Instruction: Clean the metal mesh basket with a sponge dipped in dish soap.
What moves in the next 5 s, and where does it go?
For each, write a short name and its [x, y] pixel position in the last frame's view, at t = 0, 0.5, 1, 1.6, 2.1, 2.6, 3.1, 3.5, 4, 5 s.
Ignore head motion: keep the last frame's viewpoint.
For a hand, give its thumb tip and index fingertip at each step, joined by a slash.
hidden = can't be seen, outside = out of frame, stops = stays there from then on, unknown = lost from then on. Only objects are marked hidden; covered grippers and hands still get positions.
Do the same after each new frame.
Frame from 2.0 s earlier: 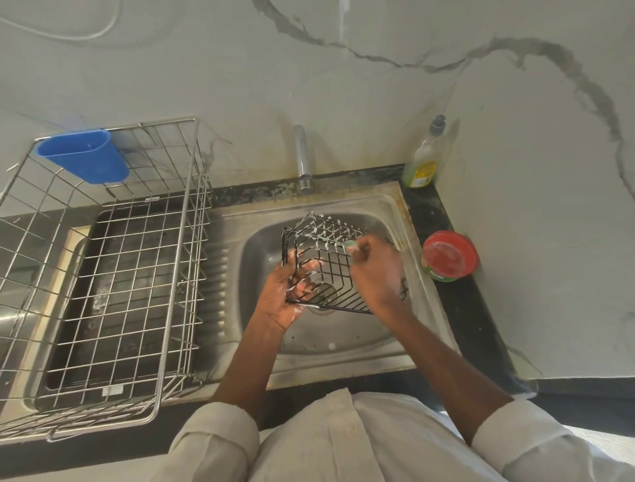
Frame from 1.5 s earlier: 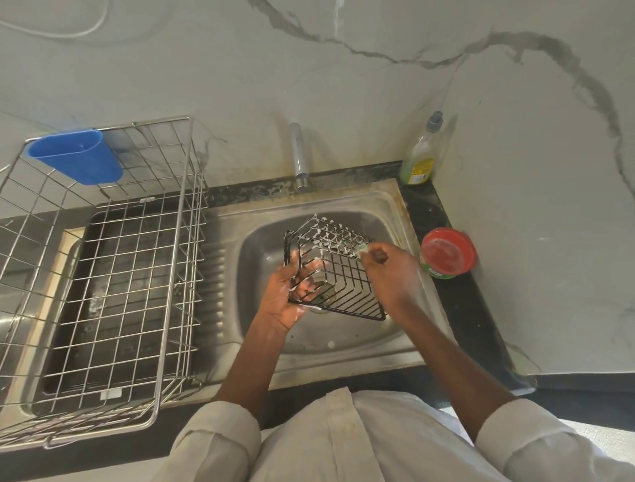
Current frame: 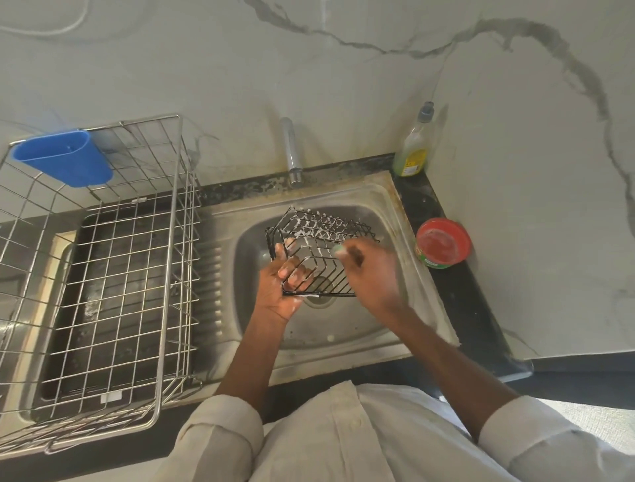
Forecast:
small black wire mesh basket: [322, 254] [327, 254] [325, 254] [323, 256] [316, 259] [331, 239] [329, 251] [331, 259] [324, 261] [329, 262]
small green sponge: [340, 250] [315, 249] [312, 252] [320, 254] [369, 248] [386, 223] [380, 241] [391, 246] [354, 238] [380, 213]
left hand: [288, 249]/[299, 250] [288, 253]/[294, 257] [284, 252]/[287, 269] [284, 260]/[282, 258] [276, 258]/[284, 257] [261, 241]/[275, 247] [278, 249]/[284, 252] [266, 251]/[278, 258] [263, 251]/[275, 261] [273, 246]/[285, 261]
right hand: [341, 254]/[337, 251] [328, 253]/[322, 252] [324, 255]/[315, 251] [336, 253]/[328, 251] [373, 247]/[367, 250] [388, 222]/[382, 222] [381, 242]/[376, 242] [396, 246]/[392, 243] [372, 248]/[365, 235] [373, 225]/[384, 207]

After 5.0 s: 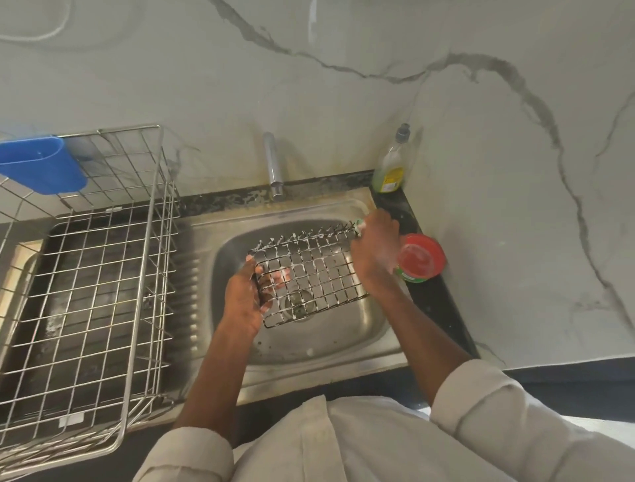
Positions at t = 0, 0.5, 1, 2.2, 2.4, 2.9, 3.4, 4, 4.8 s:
small green sponge: [359, 228] [341, 230] [365, 234] [306, 271] [359, 249] [368, 255] [337, 270] [272, 282] [372, 247]
left hand: [253, 259]/[264, 274] [263, 258]/[274, 273] [261, 261]/[273, 275] [253, 271]/[261, 278] [244, 273]/[252, 280] [241, 280]/[250, 282] [243, 289]/[253, 284] [249, 268]/[261, 271] [251, 273]/[268, 275]
right hand: [353, 240]/[363, 222] [349, 239]/[352, 219] [361, 245]/[369, 227] [329, 276]/[314, 259] [368, 263]/[368, 242] [378, 267]/[376, 248] [352, 277]/[347, 259] [289, 289]/[275, 269] [375, 247]/[368, 248]

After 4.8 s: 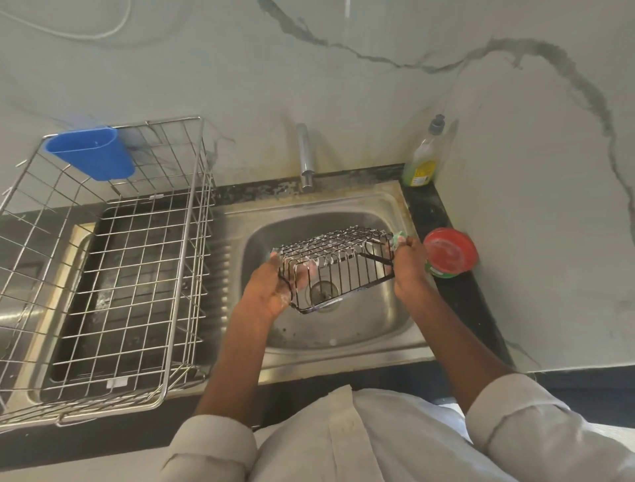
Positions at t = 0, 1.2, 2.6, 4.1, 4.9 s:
small black wire mesh basket: [335, 266] [336, 253] [344, 250] [329, 249] [360, 256]
small green sponge: [399, 240] [348, 245] [324, 249] [359, 242] [309, 235]
left hand: [280, 259]/[296, 262] [285, 235]/[295, 246] [304, 237]/[315, 247] [278, 241]/[286, 252] [291, 226]/[315, 247]
right hand: [402, 239]/[396, 240] [360, 258]/[347, 247] [330, 244]/[330, 243] [363, 247]/[361, 242] [319, 237]/[315, 237]

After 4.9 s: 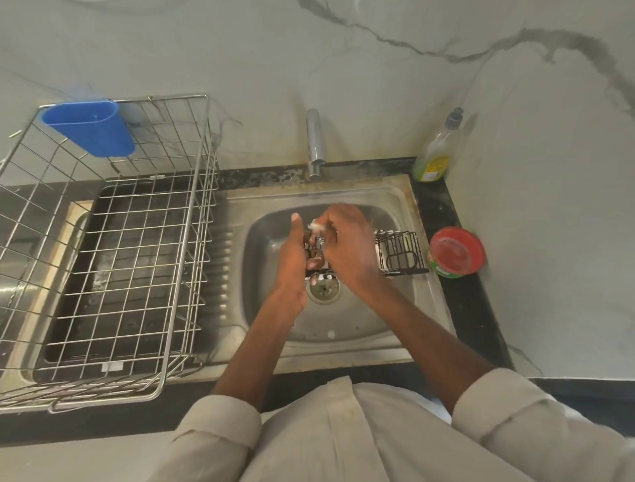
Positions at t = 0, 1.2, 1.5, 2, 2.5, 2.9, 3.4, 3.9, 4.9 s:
small black wire mesh basket: [369, 252] [340, 244] [345, 249] [346, 256] [336, 249] [331, 247] [334, 253] [331, 245] [331, 247]
small green sponge: [316, 228] [353, 241] [352, 221] [338, 226] [346, 245] [337, 253] [366, 236] [373, 222] [338, 248]
left hand: [298, 217]/[323, 240] [285, 222]/[291, 239] [293, 222]/[296, 242] [295, 223]/[303, 241] [279, 225]/[289, 242] [276, 229]/[285, 244] [282, 231]/[289, 248] [275, 228]/[284, 241] [276, 233]/[284, 248]
right hand: [326, 229]/[323, 229] [363, 249]/[358, 245] [354, 225]/[354, 222] [346, 228]/[337, 224] [365, 252]/[351, 247] [357, 261]/[343, 254] [379, 242]/[367, 235] [378, 227]/[376, 222] [357, 251]/[342, 242]

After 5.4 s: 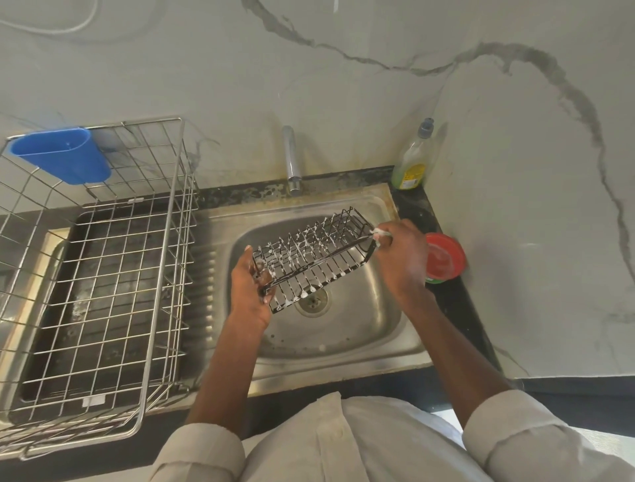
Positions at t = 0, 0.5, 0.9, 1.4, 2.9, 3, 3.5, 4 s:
small black wire mesh basket: [313, 259] [314, 265] [316, 268] [318, 264] [347, 271] [346, 276] [320, 277] [315, 282]
small green sponge: [380, 235] [362, 233] [344, 226] [372, 244] [343, 231] [339, 240] [303, 255] [303, 254]
left hand: [256, 251]/[262, 265] [258, 250]/[264, 265] [264, 248]/[270, 265] [263, 250]/[268, 263] [302, 238]/[332, 248] [311, 240]/[337, 245] [278, 240]/[312, 235] [271, 244]/[317, 243]
right hand: [386, 242]/[377, 230] [368, 237]/[366, 227] [353, 227]/[349, 227] [379, 247]/[376, 244] [345, 234]/[345, 231] [343, 238]/[343, 235] [310, 256]/[300, 250] [309, 259]/[299, 252]

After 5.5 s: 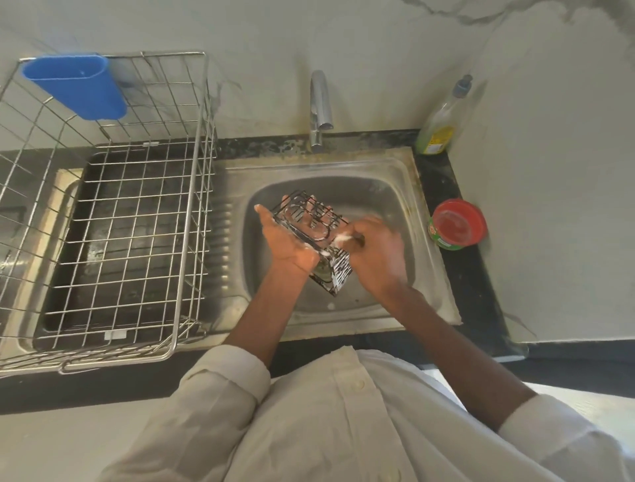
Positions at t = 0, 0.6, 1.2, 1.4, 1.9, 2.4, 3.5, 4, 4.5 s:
small black wire mesh basket: [317, 235] [323, 234] [326, 223] [324, 235] [342, 234] [338, 240] [341, 239] [333, 227] [337, 230]
small green sponge: [342, 241] [349, 226] [314, 224] [343, 234] [357, 182] [331, 209] [333, 191] [349, 212] [350, 212]
left hand: [266, 205]/[316, 201] [267, 206]/[321, 201] [295, 192]/[327, 194] [291, 193]/[325, 190] [311, 191]/[353, 195] [316, 196]/[353, 198] [321, 198]/[365, 206] [295, 190]/[337, 193] [294, 191]/[334, 192]
right hand: [346, 247]/[336, 250] [353, 234]/[343, 231] [330, 232]/[317, 230] [350, 231]/[340, 225] [365, 187]/[356, 175] [349, 205]/[337, 201] [340, 193]/[331, 187] [360, 208]/[348, 203] [357, 210]/[350, 210]

